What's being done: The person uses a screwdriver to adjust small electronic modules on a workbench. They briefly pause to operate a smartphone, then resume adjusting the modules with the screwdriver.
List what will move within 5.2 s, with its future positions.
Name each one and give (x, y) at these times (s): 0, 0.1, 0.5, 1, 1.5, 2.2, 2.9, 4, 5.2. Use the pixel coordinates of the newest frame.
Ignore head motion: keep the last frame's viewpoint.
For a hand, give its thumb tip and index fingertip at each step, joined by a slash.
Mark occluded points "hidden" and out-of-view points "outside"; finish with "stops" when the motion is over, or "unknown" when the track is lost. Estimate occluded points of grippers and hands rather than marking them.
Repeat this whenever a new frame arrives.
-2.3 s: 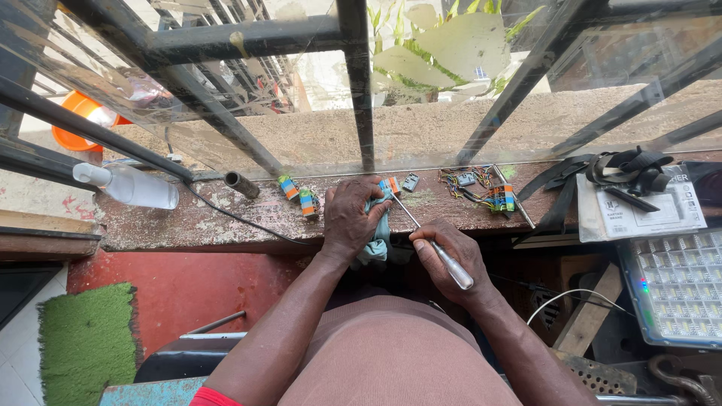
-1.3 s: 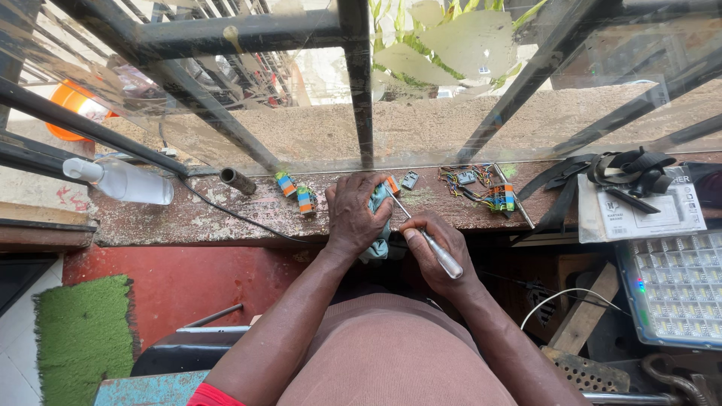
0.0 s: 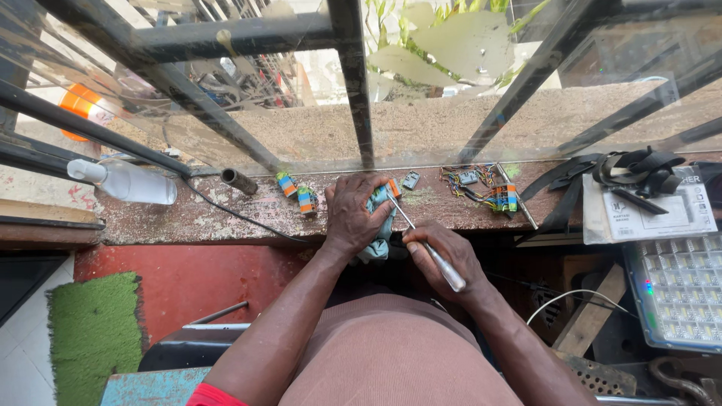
clear-handled screwdriver: (429, 247) (426, 244) (417, 243) (435, 243) (427, 237) (428, 243) (429, 243) (427, 232) (418, 226)
left hand: (393, 206)/(386, 181) (393, 206)/(386, 181) (394, 206)/(387, 181) (395, 199)/(385, 179) (396, 204)/(385, 179) (393, 204)/(377, 185) (393, 200)/(388, 190) (396, 200)/(385, 185) (392, 198)/(387, 163)
right hand: (412, 250)/(409, 240) (410, 247)/(407, 236) (404, 245)/(404, 238) (420, 245)/(415, 238) (409, 235)/(405, 231) (414, 247)/(410, 241) (412, 244)/(411, 236) (412, 232)/(409, 228) (404, 228)/(403, 221)

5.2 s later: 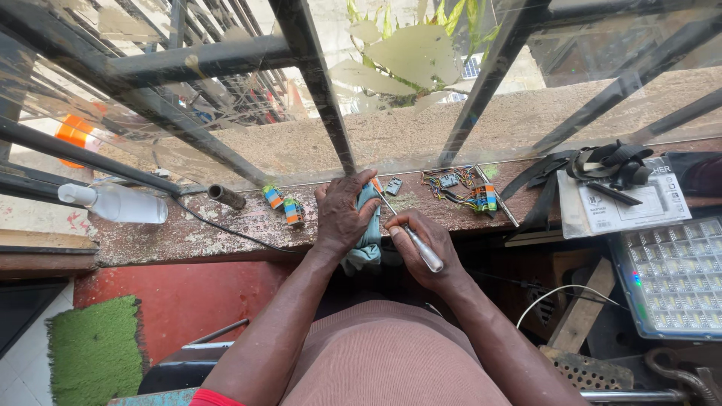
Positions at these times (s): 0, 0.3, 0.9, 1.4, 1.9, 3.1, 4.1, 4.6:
clear-handled screwdriver: (408, 232) (406, 239) (411, 236) (414, 247) (427, 241) (422, 231) (427, 230) (438, 232)
left hand: (383, 206)/(375, 173) (384, 207)/(376, 173) (382, 202)/(377, 174) (382, 201)/(377, 188) (389, 198)/(386, 188) (389, 201)/(382, 189) (381, 212)/(376, 204) (363, 209)/(358, 206)
right hand: (394, 235)/(393, 228) (394, 243)/(394, 238) (396, 242)/(395, 234) (400, 249)/(400, 239) (411, 246)/(407, 238) (409, 235)/(408, 229) (409, 231)/(406, 222) (420, 222)/(414, 211)

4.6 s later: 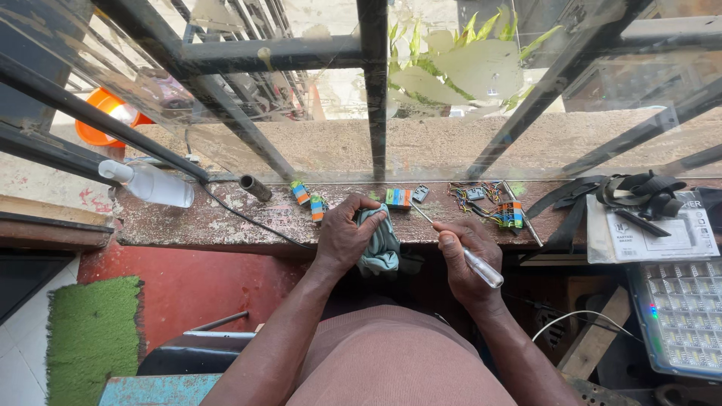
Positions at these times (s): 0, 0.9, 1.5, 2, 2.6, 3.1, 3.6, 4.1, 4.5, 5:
clear-handled screwdriver: (457, 245) (435, 245) (418, 253) (425, 240) (464, 242) (517, 241) (560, 214) (573, 207) (580, 209) (588, 212)
teal cloth: (381, 242) (385, 237) (384, 239) (382, 238) (383, 246) (417, 268) (465, 261) (485, 256) (496, 255) (500, 256)
orange, blue and green module: (398, 198) (400, 195) (404, 193) (414, 189) stops
black smartphone: (720, 218) (720, 218) (720, 218) (720, 218) (720, 218) (720, 218) (720, 218) outside outside (720, 238)
left hand: (382, 215)/(376, 211) (393, 193)/(391, 186) (393, 196)/(395, 191) (385, 206)/(385, 183) (387, 206)/(390, 197) (473, 250)/(470, 220) (525, 233)/(504, 230) (547, 224)/(525, 225) (555, 223)/(529, 225) (563, 228)/(541, 227)
right hand: (441, 233)/(435, 222) (418, 232)/(414, 228) (400, 246)/(403, 235) (409, 234)/(404, 231) (460, 229)/(441, 227) (507, 215)/(484, 227) outside/(721, 241) (718, 200)/outside (709, 230)/outside (697, 248)/outside

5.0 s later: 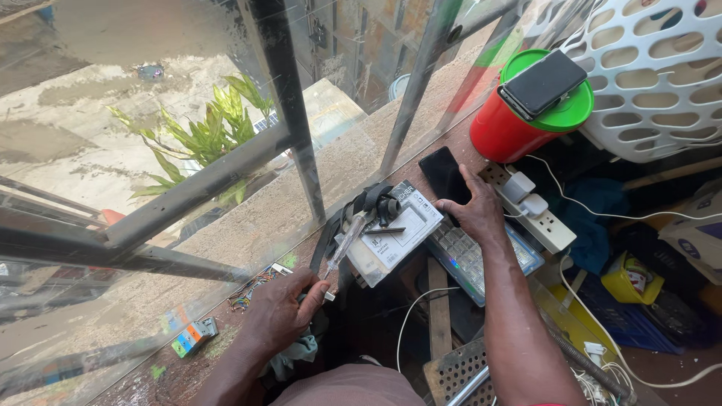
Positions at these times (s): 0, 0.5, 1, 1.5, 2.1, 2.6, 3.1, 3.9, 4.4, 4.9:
clear-handled screwdriver: (337, 255) (341, 254) (349, 250) (352, 249) (354, 249) (355, 250) (355, 244) (293, 268) (264, 286) (267, 289)
teal cloth: (296, 352) (298, 350) (304, 349) (307, 346) (308, 348) (307, 349) (305, 348) (303, 364) (299, 391) (302, 398)
black smartphone: (447, 182) (443, 181) (439, 180) (441, 186) (441, 186) (441, 186) (439, 186) (349, 276) (325, 332) (327, 330)
left hand: (326, 286)/(316, 291) (330, 283)/(319, 288) (337, 281)/(328, 285) (341, 281)/(330, 285) (340, 282)/(331, 287) (342, 280)/(332, 283) (344, 276)/(333, 283) (307, 297)/(305, 297) (283, 311)/(298, 309) (287, 308)/(303, 310)
right hand: (435, 206)/(465, 165) (436, 205)/(472, 161) (435, 204)/(463, 163) (486, 198)/(471, 176) (468, 180)/(462, 152) (481, 191)/(471, 167) (440, 202)/(467, 170) (363, 309)/(363, 257) (344, 298)/(315, 309) (347, 300)/(302, 328)

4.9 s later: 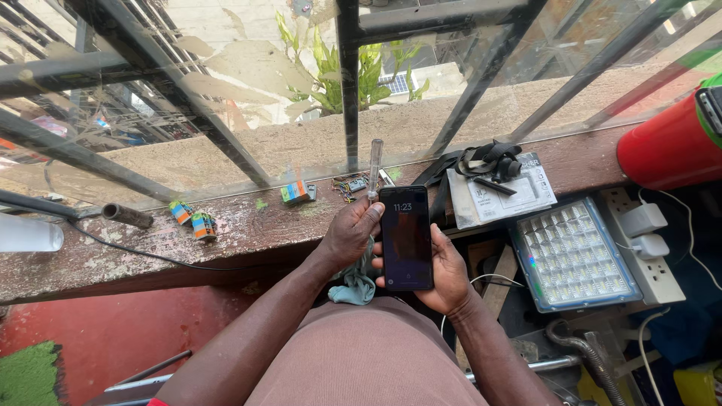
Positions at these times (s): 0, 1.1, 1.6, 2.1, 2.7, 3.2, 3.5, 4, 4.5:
teal cloth: (355, 280) (353, 275) (353, 277) (354, 277) (354, 276) (357, 273) (360, 272) (362, 273) (369, 271)
black smartphone: (406, 238) (409, 237) (410, 234) (411, 234) (414, 230) stops
left hand: (382, 204)/(391, 215) (381, 201)/(390, 214) (381, 203)/(392, 213) (382, 202)/(393, 213) (384, 201)/(393, 208) (386, 206)/(399, 196) (389, 205)/(400, 199) (390, 206)/(401, 198) (395, 205)/(406, 199)
right hand: (438, 223)/(387, 225) (443, 223)/(391, 224) (440, 223)/(393, 224) (448, 220)/(394, 224) (431, 248)/(420, 229) (425, 280)/(430, 220) (418, 279)/(432, 218) (436, 257)/(431, 223) (451, 226)/(419, 228)

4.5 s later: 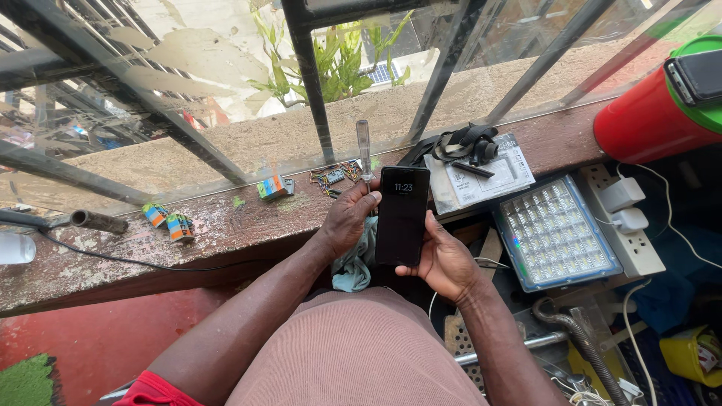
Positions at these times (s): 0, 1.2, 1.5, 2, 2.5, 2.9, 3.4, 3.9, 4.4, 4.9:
clear-handled screwdriver: (365, 161) (368, 155) (368, 155) (367, 158) (368, 153) (371, 151) (374, 156) (374, 152) (378, 153) (383, 154)
teal cloth: (355, 262) (360, 247) (359, 248) (361, 251) (361, 247) (363, 246) (367, 246) stops
black smartphone: (402, 215) (407, 209) (407, 208) (409, 209) (411, 206) (412, 205) (415, 207) (417, 204) (421, 203) (424, 204)
left hand: (377, 193)/(388, 187) (380, 187)/(394, 179) (381, 187)/(395, 179) (383, 188)/(396, 183) (385, 183)/(398, 178) (387, 181)/(401, 178) (390, 184)/(403, 179) (390, 182)/(403, 177) (394, 184)/(406, 180) (397, 184)/(408, 177)
right hand: (433, 212)/(402, 215) (407, 261)/(411, 209) (394, 258)/(417, 202) (407, 253)/(422, 204) (416, 254)/(434, 199) (406, 255)/(434, 195) (418, 253)/(437, 194) (428, 255)/(440, 196) (421, 241)/(443, 195) (428, 234)/(445, 196)

